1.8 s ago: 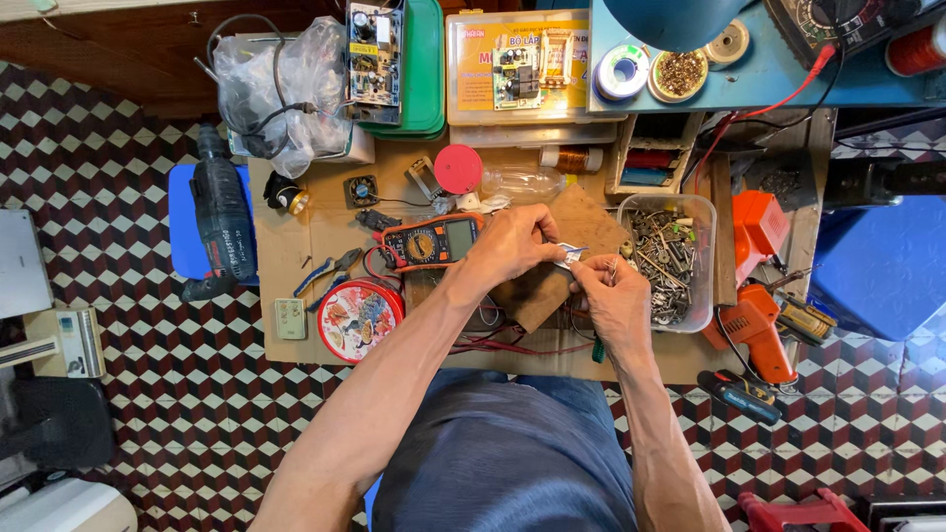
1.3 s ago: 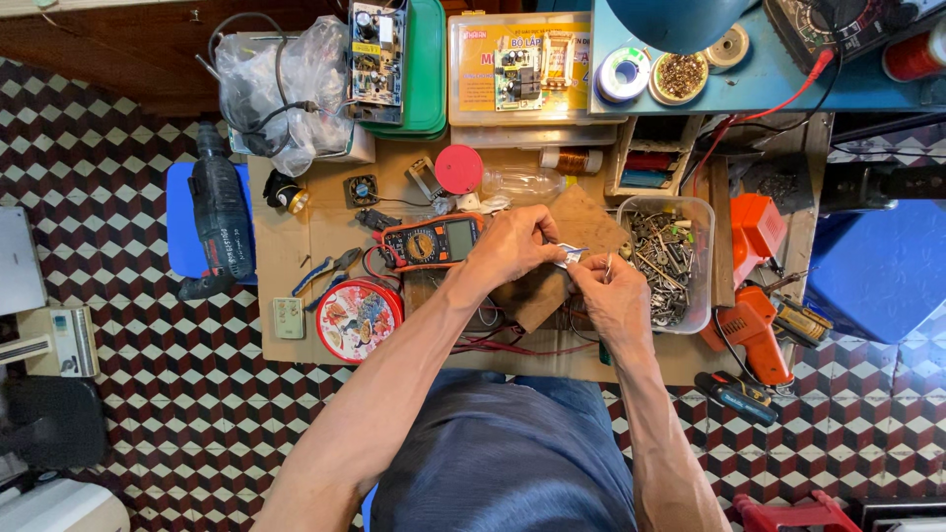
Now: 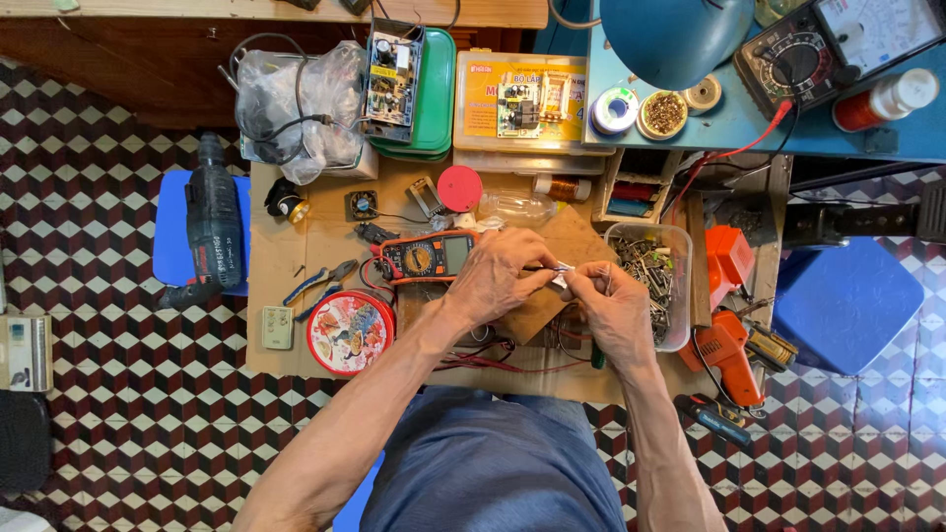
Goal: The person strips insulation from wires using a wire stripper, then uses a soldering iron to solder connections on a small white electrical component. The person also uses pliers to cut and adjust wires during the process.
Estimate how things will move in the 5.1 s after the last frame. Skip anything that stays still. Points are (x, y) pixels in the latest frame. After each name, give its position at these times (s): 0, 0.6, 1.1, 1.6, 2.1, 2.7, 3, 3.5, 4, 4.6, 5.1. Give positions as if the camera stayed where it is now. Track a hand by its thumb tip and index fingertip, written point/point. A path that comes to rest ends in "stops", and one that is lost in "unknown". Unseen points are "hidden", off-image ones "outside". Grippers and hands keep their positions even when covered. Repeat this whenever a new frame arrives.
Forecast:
black two-wire power cable: (482, 334) (490, 344) (492, 344) (453, 352) (412, 376) (430, 375) (430, 385) (333, 358) (392, 346) (528, 371) (611, 317)
green utility knife: (597, 349) (602, 348) (645, 352) (653, 323) (648, 307) (648, 307) (648, 307) (634, 288) (621, 381) (649, 437) (657, 455)
clear plastic tub of screws: (647, 285) (647, 285) (647, 285) (647, 285) (647, 285) (647, 285) (667, 293) (644, 271) (626, 363) (656, 420) (664, 445)
left hand: (553, 275)/(550, 264) (559, 276)/(558, 268) (560, 272)/(558, 272) (502, 272)/(500, 273) (437, 304)/(435, 301) (463, 301)/(460, 299) (466, 310)/(464, 306) (339, 357)/(339, 355) (396, 348)/(396, 345) (534, 374)/(527, 372) (616, 321)/(610, 314)
right hand: (571, 275)/(570, 280) (583, 273)/(571, 279) (659, 262)/(659, 265) (657, 286)/(694, 262) (550, 374)/(555, 356) (629, 356)/(631, 357) (674, 353)/(679, 340) (643, 318)/(637, 321) (637, 422)/(630, 423) (664, 488)/(647, 476) (667, 522)/(655, 496)

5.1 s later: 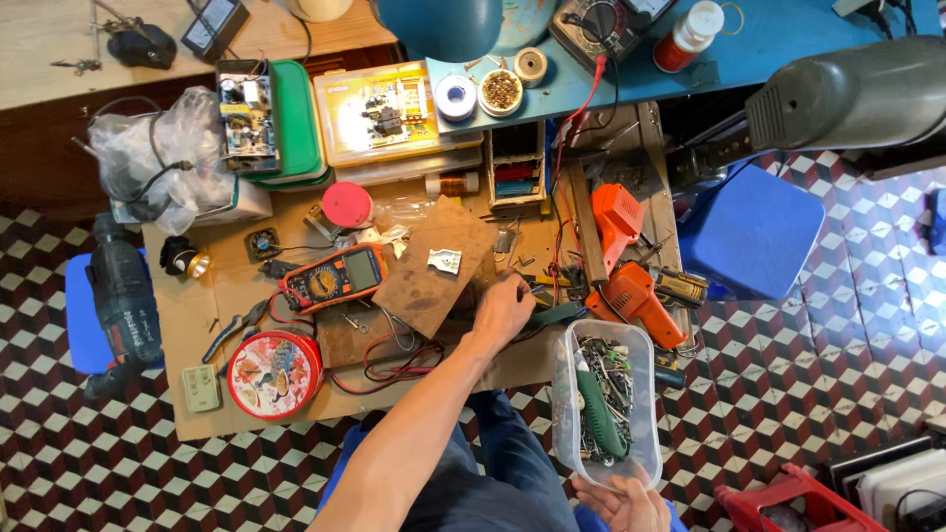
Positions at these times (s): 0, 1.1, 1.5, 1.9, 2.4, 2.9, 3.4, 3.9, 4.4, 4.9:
black two-wire power cable: (525, 293) (403, 345) (381, 391) (380, 355) (381, 260) (405, 258) (407, 261) (412, 260) stops
green utility knife: (599, 412) (543, 338) (527, 268) stops
clear plastic tub of screws: (606, 402) (546, 327) (536, 254) stops
yellow-handled wire stripper: (547, 288) (449, 300) (462, 275) (495, 260) (483, 204) (475, 195) (472, 191) (468, 183) (461, 179) (460, 181)
left hand: (529, 295)/(524, 291) (423, 331)/(418, 329) (420, 292)/(422, 293) (425, 255)/(432, 256) (412, 144)/(421, 156) (436, 155)/(441, 163) (437, 156)/(443, 164) (433, 156)/(441, 162) (426, 161)/(440, 164) (426, 163)/(438, 167)
right hand: (627, 477)/(617, 457) (574, 388)/(566, 386) (566, 306)/(593, 281) (509, 265)/(505, 229) (470, 223)/(464, 212) (465, 210)/(461, 224) (460, 204)/(460, 213) (463, 202)/(472, 155) stops

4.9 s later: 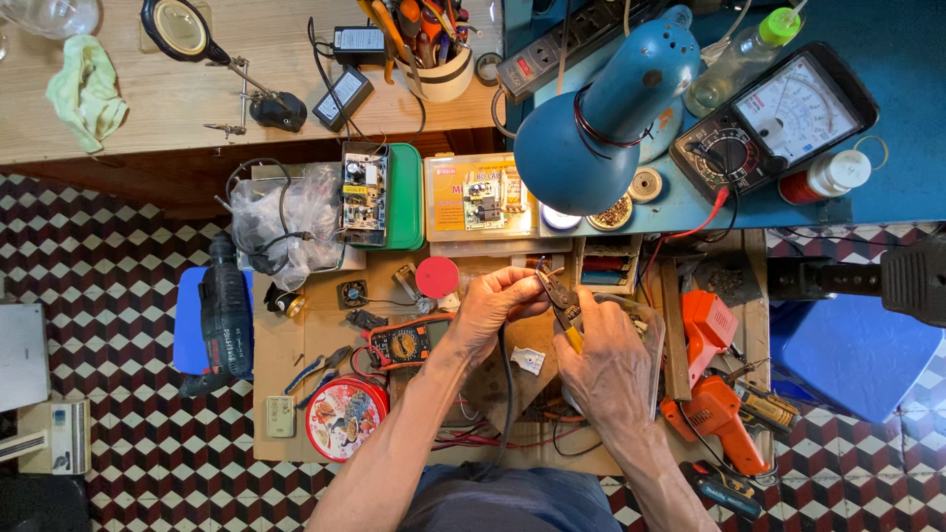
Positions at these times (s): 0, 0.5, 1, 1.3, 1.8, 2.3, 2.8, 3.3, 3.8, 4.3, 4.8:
black two-wire power cable: (508, 375) (508, 376) (510, 372) (513, 371) (518, 381) (524, 441) (490, 426) (500, 431) (497, 432) stops
yellow-handled wire stripper: (566, 313) (569, 312) (575, 311) (575, 310) (579, 320) (611, 360) (676, 382) (589, 371) (577, 364) stops
left hand: (532, 281)/(541, 281) (535, 281)/(545, 282) (542, 279)/(552, 284) (542, 278)/(551, 283) (552, 284)/(554, 293) (592, 325)/(585, 327) (534, 327)/(531, 342) (546, 334)/(539, 348) (536, 332)/(538, 343) stops
right hand: (558, 335)/(585, 290) (557, 327)/(583, 287) (561, 323)/(561, 311) (558, 320)/(555, 312) (565, 325)/(568, 310) (604, 358)/(602, 350) (657, 379)/(645, 389) (574, 382)/(589, 348) (561, 374)/(583, 334) (554, 374)/(579, 332) (558, 375)/(575, 337)

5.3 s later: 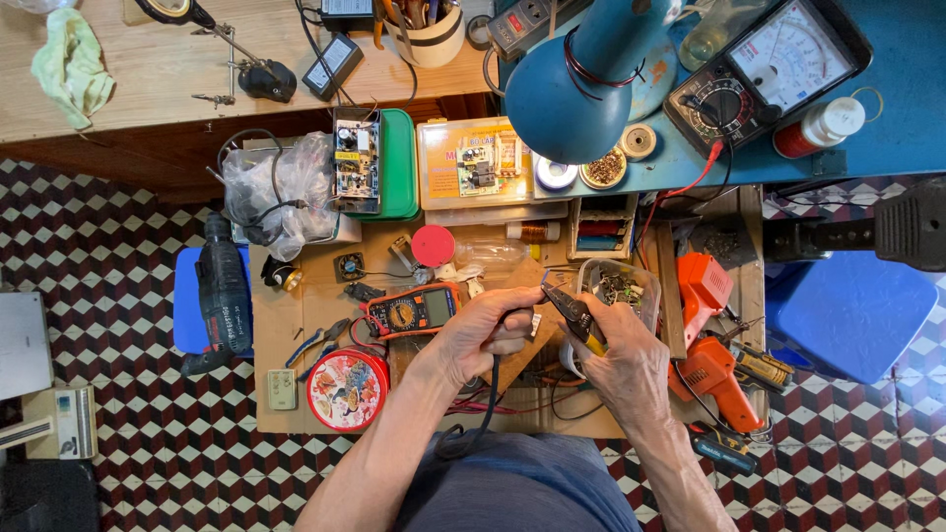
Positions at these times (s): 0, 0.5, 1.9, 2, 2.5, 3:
black two-wire power cable: (494, 384) (496, 384) (565, 311) (568, 311) (571, 315) (501, 390)
yellow-handled wire stripper: (578, 321) (581, 322) (610, 330) (610, 330) (609, 322) (648, 366)
left hand: (534, 289)/(536, 296) (536, 292)/(537, 300) (585, 300)/(583, 307) (586, 302)/(583, 307) (588, 305)/(587, 311) (543, 289)/(551, 292)
right hand: (561, 328)/(580, 298) (567, 329)/(581, 301) (596, 337)/(602, 314) (597, 337)/(602, 318) (599, 334)/(595, 327) (648, 373)/(658, 378)

